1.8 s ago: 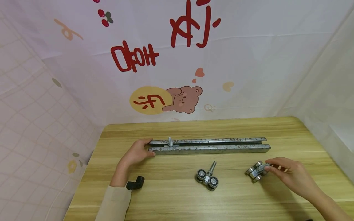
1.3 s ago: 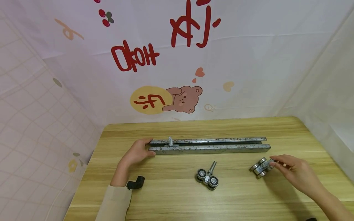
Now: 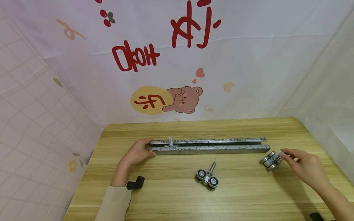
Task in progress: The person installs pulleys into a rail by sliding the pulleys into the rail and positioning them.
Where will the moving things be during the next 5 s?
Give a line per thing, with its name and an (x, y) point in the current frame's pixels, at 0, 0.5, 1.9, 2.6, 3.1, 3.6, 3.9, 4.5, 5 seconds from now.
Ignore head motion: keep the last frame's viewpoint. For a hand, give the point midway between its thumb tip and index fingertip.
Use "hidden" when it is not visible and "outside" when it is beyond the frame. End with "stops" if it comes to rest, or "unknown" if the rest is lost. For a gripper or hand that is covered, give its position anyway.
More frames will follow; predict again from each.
metal four-wheel pulley with bolt: (272, 160) (276, 157) (285, 148) (281, 145) (278, 145) (276, 144) (274, 144) (271, 144) (268, 144)
right hand: (284, 155) (288, 150) (296, 139) (290, 136) (287, 136) (285, 136) (282, 135) (279, 136) (276, 136)

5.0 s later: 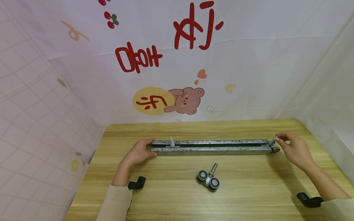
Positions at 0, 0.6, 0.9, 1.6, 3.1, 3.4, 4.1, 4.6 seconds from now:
metal four-wheel pulley with bolt: (270, 145) (266, 145) (264, 145) (258, 145) (247, 145) (244, 145) (240, 145) (238, 145)
right hand: (277, 138) (273, 138) (271, 138) (265, 138) (252, 139) (249, 139) (245, 139) (242, 139)

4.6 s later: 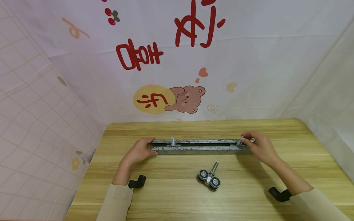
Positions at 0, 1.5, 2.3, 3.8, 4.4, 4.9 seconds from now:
metal four-wheel pulley with bolt: (238, 144) (229, 144) (222, 144) (214, 144) (211, 143) (210, 143)
right hand: (243, 139) (231, 139) (224, 139) (215, 139) (213, 140) (212, 139)

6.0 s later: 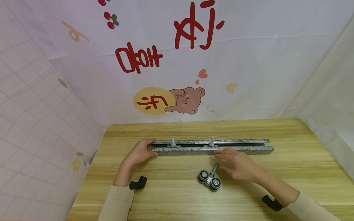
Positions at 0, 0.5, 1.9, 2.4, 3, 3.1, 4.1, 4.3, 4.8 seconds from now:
metal four-wheel pulley with bolt: (210, 179) (210, 179) (206, 186) (204, 188) (201, 186) (202, 186) (208, 180) (209, 179) (216, 176)
right hand: (219, 163) (217, 167) (217, 176) (212, 181) (207, 181) (206, 181) (213, 177) (214, 176) (221, 173)

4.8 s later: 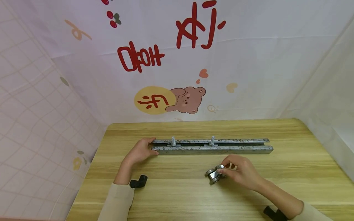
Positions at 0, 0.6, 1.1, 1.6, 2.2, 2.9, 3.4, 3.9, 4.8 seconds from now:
metal four-wheel pulley with bolt: (216, 174) (222, 172) (229, 170) (236, 169) (244, 168) (251, 166) (257, 165) (263, 164) (271, 162)
right hand: (221, 172) (228, 170) (235, 168) (242, 167) (251, 165) (259, 162) (266, 161) (272, 160) (281, 157)

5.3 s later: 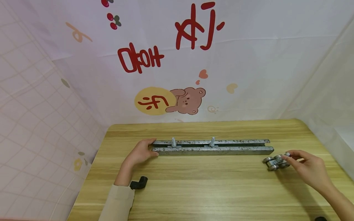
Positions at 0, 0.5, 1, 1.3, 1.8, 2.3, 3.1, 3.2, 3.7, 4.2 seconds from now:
metal four-wheel pulley with bolt: (276, 162) (282, 161) (285, 157) (286, 154) (285, 150) (283, 148) (280, 148) (280, 148) (278, 147) (277, 147)
right hand: (287, 156) (294, 154) (297, 149) (296, 146) (295, 142) (293, 141) (290, 140) (289, 140) (286, 140) (285, 140)

